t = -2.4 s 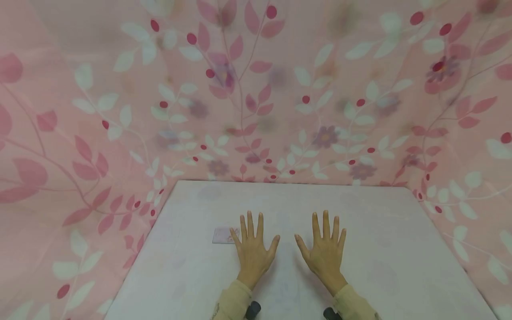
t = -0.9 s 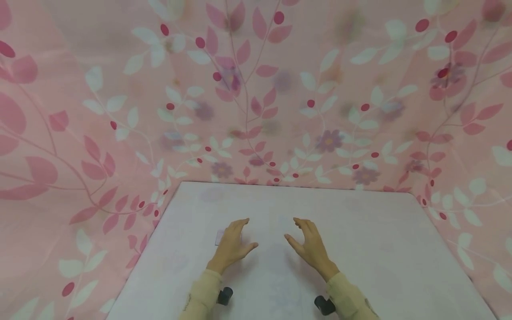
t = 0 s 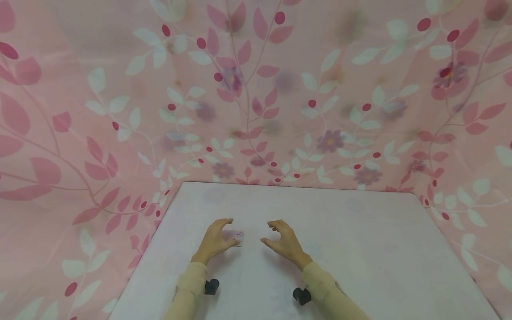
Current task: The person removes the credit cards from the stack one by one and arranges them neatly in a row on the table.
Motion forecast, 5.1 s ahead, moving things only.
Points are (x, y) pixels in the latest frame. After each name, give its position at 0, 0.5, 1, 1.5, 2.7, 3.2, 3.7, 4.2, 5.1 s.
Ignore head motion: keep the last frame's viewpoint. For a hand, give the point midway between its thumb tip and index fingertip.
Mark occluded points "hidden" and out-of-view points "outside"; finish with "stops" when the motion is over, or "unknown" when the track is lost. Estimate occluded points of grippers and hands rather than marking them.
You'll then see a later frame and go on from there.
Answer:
pale pink card: (231, 237) (231, 237) (231, 237) (231, 237) (231, 237) (246, 234) (273, 235) (311, 238) (350, 247)
left hand: (233, 232) (225, 233) (224, 240) (225, 240) (226, 238) (237, 236) (264, 239) (300, 241) (339, 248)
right hand: (263, 234) (246, 233) (236, 242) (236, 241) (235, 239) (250, 236) (279, 239) (319, 241) (358, 250)

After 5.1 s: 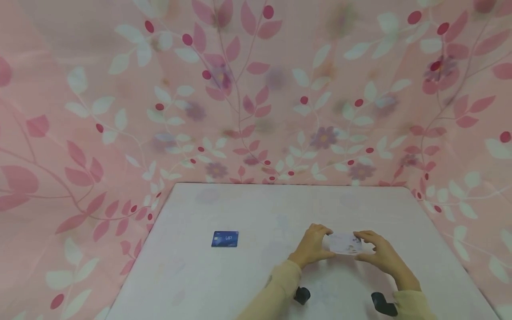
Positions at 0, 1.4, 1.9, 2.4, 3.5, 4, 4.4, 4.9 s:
pale pink card: (345, 244) (375, 252) (370, 257) (367, 265) stops
left hand: (334, 245) (362, 253) (358, 259) (355, 266) stops
right hand: (353, 246) (385, 256) (379, 262) (376, 269) stops

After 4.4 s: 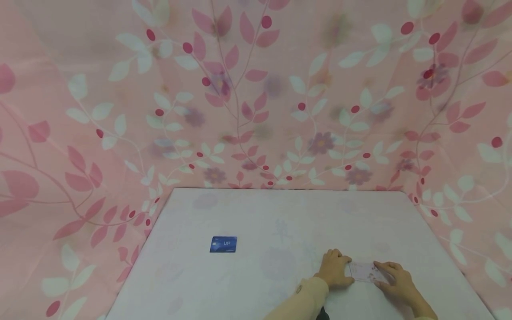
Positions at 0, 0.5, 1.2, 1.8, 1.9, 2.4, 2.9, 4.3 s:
left hand: (353, 271) (353, 271) (342, 266) (338, 265) (337, 265) (326, 260) (313, 256) (267, 242)
right hand: (376, 276) (376, 275) (380, 267) (368, 265) (365, 265) (350, 263) (331, 259) (289, 245)

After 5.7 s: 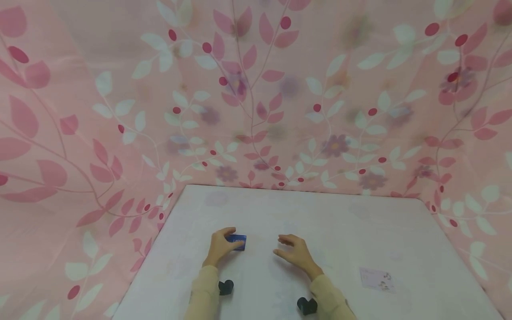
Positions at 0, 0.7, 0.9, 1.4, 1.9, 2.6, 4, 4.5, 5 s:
left hand: (237, 237) (231, 239) (229, 239) (229, 243) stops
right hand: (275, 245) (267, 240) (264, 240) (253, 239) (248, 242) (243, 247) stops

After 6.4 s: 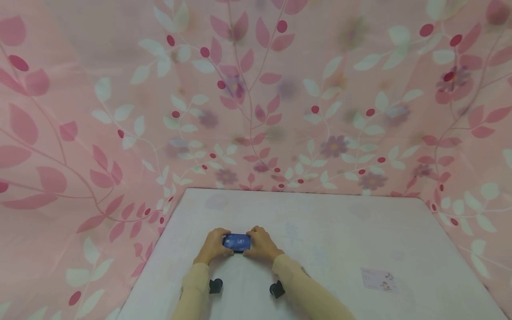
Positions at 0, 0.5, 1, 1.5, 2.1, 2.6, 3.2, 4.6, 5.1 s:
blue VIP card: (237, 242) (241, 243) (247, 243) (253, 242) (261, 245) (268, 244) (278, 247) (295, 254) (301, 255)
left hand: (230, 245) (234, 245) (239, 246) (246, 245) (253, 247) (260, 247) (269, 250) (287, 256) (292, 257)
right hand: (243, 246) (247, 246) (252, 246) (257, 245) (266, 249) (274, 248) (283, 251) (302, 258) (307, 260)

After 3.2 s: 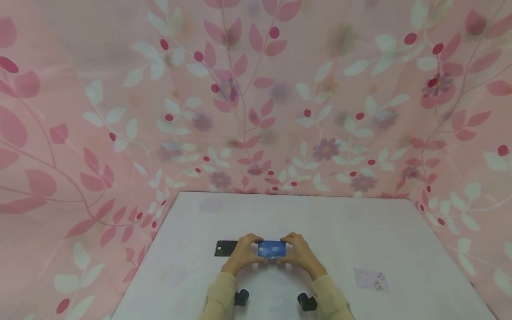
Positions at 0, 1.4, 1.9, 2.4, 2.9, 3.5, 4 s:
blue VIP card: (272, 249) (289, 255) (294, 257) (302, 259) (311, 261) (322, 264) (331, 268)
left hand: (263, 252) (281, 257) (286, 259) (294, 261) (303, 264) (314, 266) (323, 270)
right hand: (277, 253) (295, 259) (300, 261) (309, 263) (321, 266) (332, 268) (341, 273)

